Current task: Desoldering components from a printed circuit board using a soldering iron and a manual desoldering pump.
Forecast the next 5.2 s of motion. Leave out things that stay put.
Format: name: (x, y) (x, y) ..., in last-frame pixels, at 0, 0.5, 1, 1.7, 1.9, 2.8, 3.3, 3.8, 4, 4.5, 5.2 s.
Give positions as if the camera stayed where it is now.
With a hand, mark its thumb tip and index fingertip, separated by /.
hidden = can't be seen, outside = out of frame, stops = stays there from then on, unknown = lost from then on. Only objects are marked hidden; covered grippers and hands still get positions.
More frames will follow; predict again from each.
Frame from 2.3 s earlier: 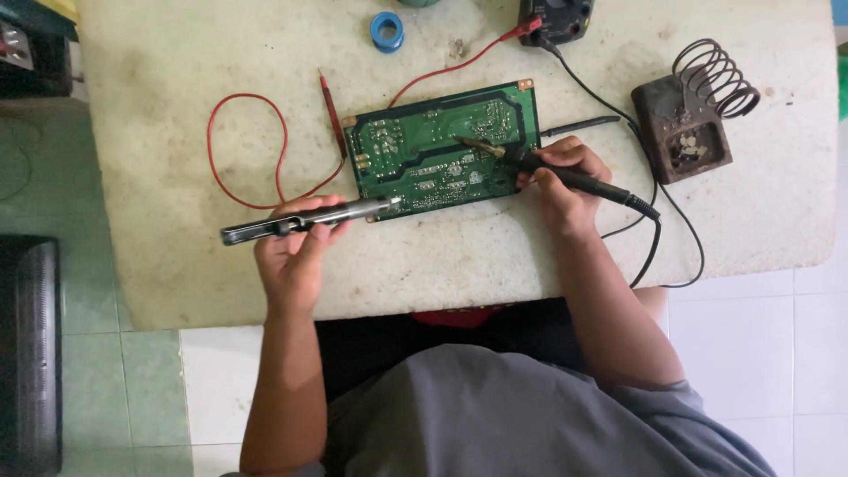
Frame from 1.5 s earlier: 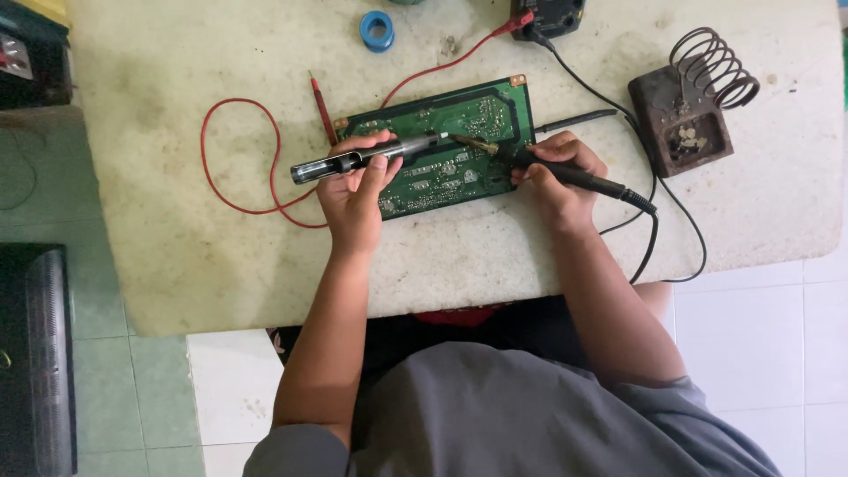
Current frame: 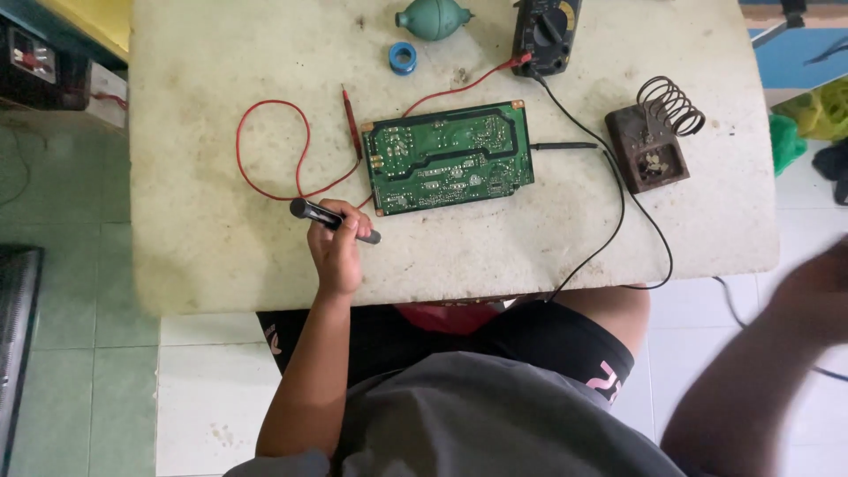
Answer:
black and silver desoldering pump: (334, 221) (334, 230) (356, 230) (332, 220) (326, 227) (352, 165) (381, 174) (387, 175) (390, 174) (390, 174) (342, 248)
black-handled soldering iron: hidden (555, 215) (566, 210) (566, 209) (563, 208) (542, 210) (538, 209) (538, 209) (537, 208) (537, 206) (549, 201)
left hand: (355, 216)/(355, 221) (290, 239)/(357, 237) (345, 232)/(383, 232) (350, 221)/(347, 212) (350, 227)/(345, 217) (352, 163)/(347, 154) (393, 173)/(389, 162) (400, 174)/(395, 163) (403, 175)/(397, 163) (402, 173)/(396, 163) (315, 268)/(359, 264)

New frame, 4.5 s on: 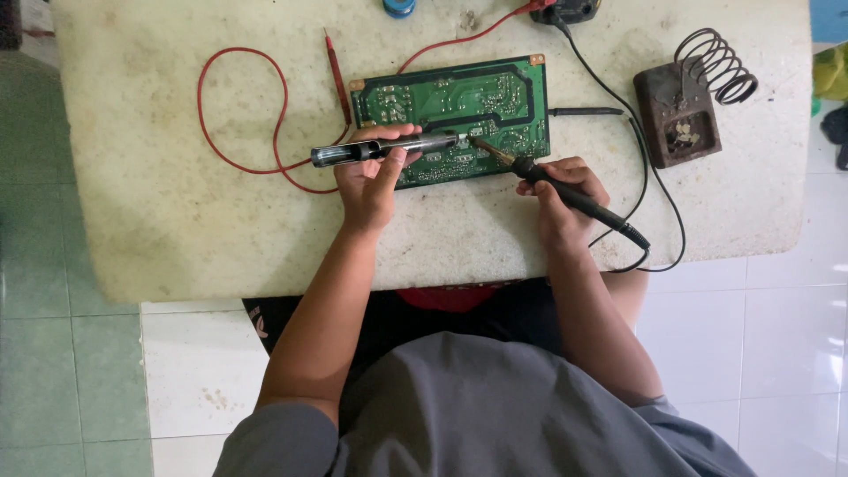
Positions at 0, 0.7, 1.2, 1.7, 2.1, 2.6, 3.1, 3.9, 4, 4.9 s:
black and silver desoldering pump: (387, 147) (332, 242) (347, 231) (315, 229) (297, 242) (339, 181) (377, 170) (386, 174) (387, 174) (374, 173)
black-handled soldering iron: (553, 184) (566, 177) (568, 175) (568, 176) (569, 184) (556, 211) (552, 212) (549, 211) (549, 211) (560, 207)
left hand: (401, 147)/(394, 134) (302, 270)/(353, 256) (342, 244)/(374, 237) (304, 232)/(331, 225) (317, 237)/(321, 233) (337, 175)/(340, 170) (377, 164)/(382, 159) (396, 169)/(398, 162) (397, 169)/(399, 163) (376, 167)/(379, 161)
right hand: (536, 184)/(546, 175) (564, 177)/(573, 174) (564, 175)/(573, 171) (564, 176)/(573, 172) (564, 186)/(572, 180) (545, 205)/(554, 201) (535, 207)/(544, 203) (534, 206)/(542, 202) (534, 206)/(543, 201) (551, 202)/(558, 198)

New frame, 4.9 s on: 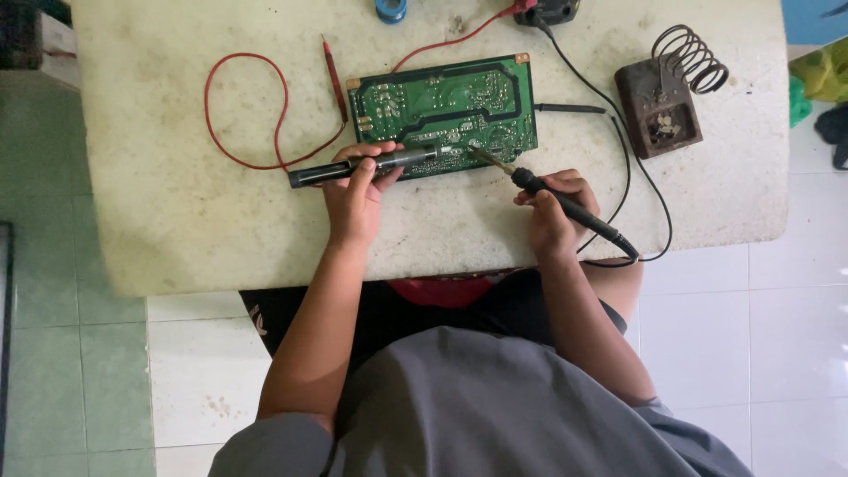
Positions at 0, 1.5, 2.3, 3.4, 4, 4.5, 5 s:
black and silver desoldering pump: (370, 164) (347, 207) (279, 226) (305, 189) (309, 188) (308, 188) (248, 224)
black-handled soldering iron: (549, 196) (552, 195) (547, 195) (482, 202) (483, 202) (485, 202) (497, 198)
left hand: (371, 159)/(374, 153) (359, 208)/(356, 207) (300, 218)/(293, 216) (301, 182)/(305, 178) (309, 181)/(311, 177) (306, 180)/(308, 177) (231, 220)/(253, 220)
right hand: (540, 192)/(546, 188) (545, 194)/(552, 190) (536, 194)/(541, 188) (460, 200)/(471, 195) (456, 200)/(467, 194) (460, 199)/(469, 195) (484, 197)/(489, 194)

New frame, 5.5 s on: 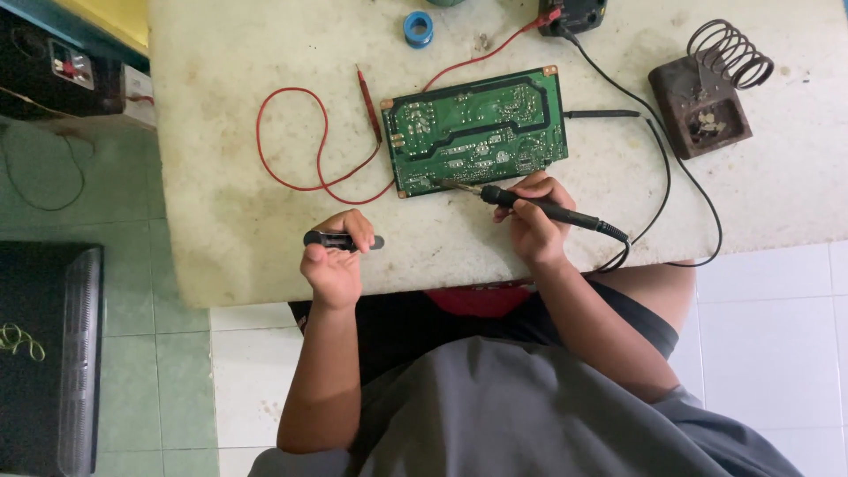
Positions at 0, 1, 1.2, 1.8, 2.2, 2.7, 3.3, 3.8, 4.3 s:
black and silver desoldering pump: (342, 241) (329, 235) (327, 240) (313, 245) (374, 211) (477, 169) (484, 164) stops
black-handled soldering iron: (529, 204) (532, 207) (532, 207) (533, 206) (632, 194) (653, 193) (645, 190) stops
left hand: (299, 253)/(362, 249) (342, 231)/(339, 224) (345, 230)/(342, 231) (318, 236)/(319, 227) (379, 208)/(379, 198) (492, 162)/(491, 156) (501, 158)/(501, 152) stops
right hand: (516, 203)/(522, 200) (517, 204)/(522, 202) (517, 206)/(523, 202) (519, 204)/(522, 198) (625, 192)/(631, 183) (649, 191)/(660, 190) (637, 186)/(650, 186) stops

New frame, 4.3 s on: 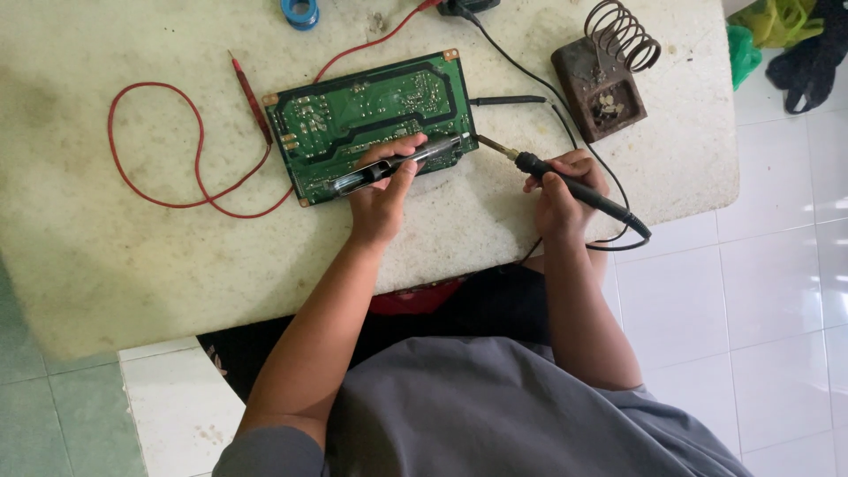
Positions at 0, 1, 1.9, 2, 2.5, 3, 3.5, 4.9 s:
black and silver desoldering pump: (399, 163) (330, 218) (381, 190) (381, 190) (381, 190) (381, 190) (381, 190) (390, 205)
left hand: (412, 159)/(412, 153) (340, 215)/(333, 207) (365, 238)/(358, 213) (356, 237)/(356, 212) (353, 259)/(348, 220) (336, 237)/(332, 216) (399, 226)/(396, 203) (378, 225)/(410, 202)
right hand: (544, 173)/(556, 173) (556, 177)/(563, 173) (558, 176)/(564, 170) (558, 176)/(562, 170) (560, 168)/(565, 164) (561, 168)/(566, 164) (559, 172)/(564, 166) (565, 172)/(575, 170)

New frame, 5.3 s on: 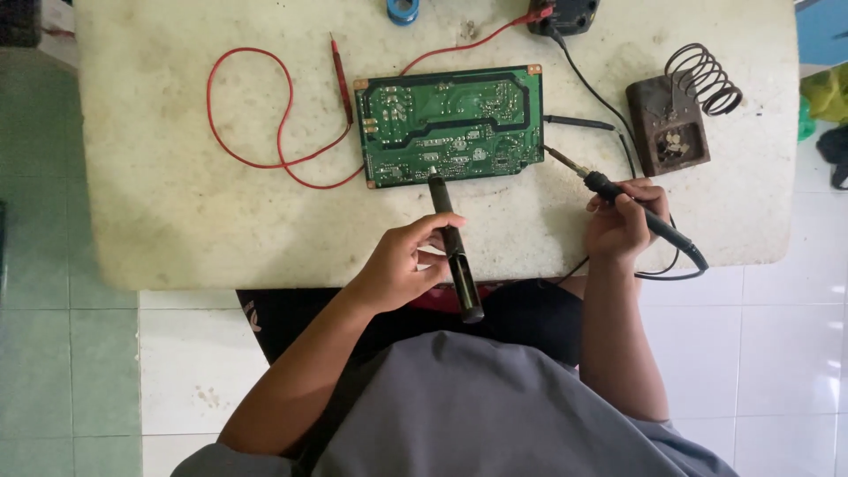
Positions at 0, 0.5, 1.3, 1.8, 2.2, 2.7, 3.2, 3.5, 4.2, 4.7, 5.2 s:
black and silver desoldering pump: (454, 248) (393, 209) (397, 229) (400, 221) (407, 217) (352, 222) (321, 215) (322, 151) (341, 146) (344, 149) (348, 150)
black-handled soldering iron: (619, 197) (621, 200) (616, 200) (616, 199) (618, 198) (622, 202) (588, 188) (532, 163) (505, 169) stops
left hand: (448, 261)/(460, 220) (420, 215)/(430, 203) (401, 247)/(415, 229) (403, 225)/(426, 232) (410, 222)/(401, 207) (381, 228)/(375, 219) (342, 208)/(338, 198) (320, 144)/(321, 136) (346, 140)/(342, 129) (351, 141)/(348, 133) (355, 143)/(350, 137)
right hand: (620, 199)/(630, 199) (620, 200)/(630, 199) (619, 203)/(630, 203) (619, 203)/(629, 202) (621, 202)/(630, 201) (625, 201)/(632, 200) (595, 195)/(604, 187) (530, 165)/(543, 158) (495, 168)/(509, 167) stops

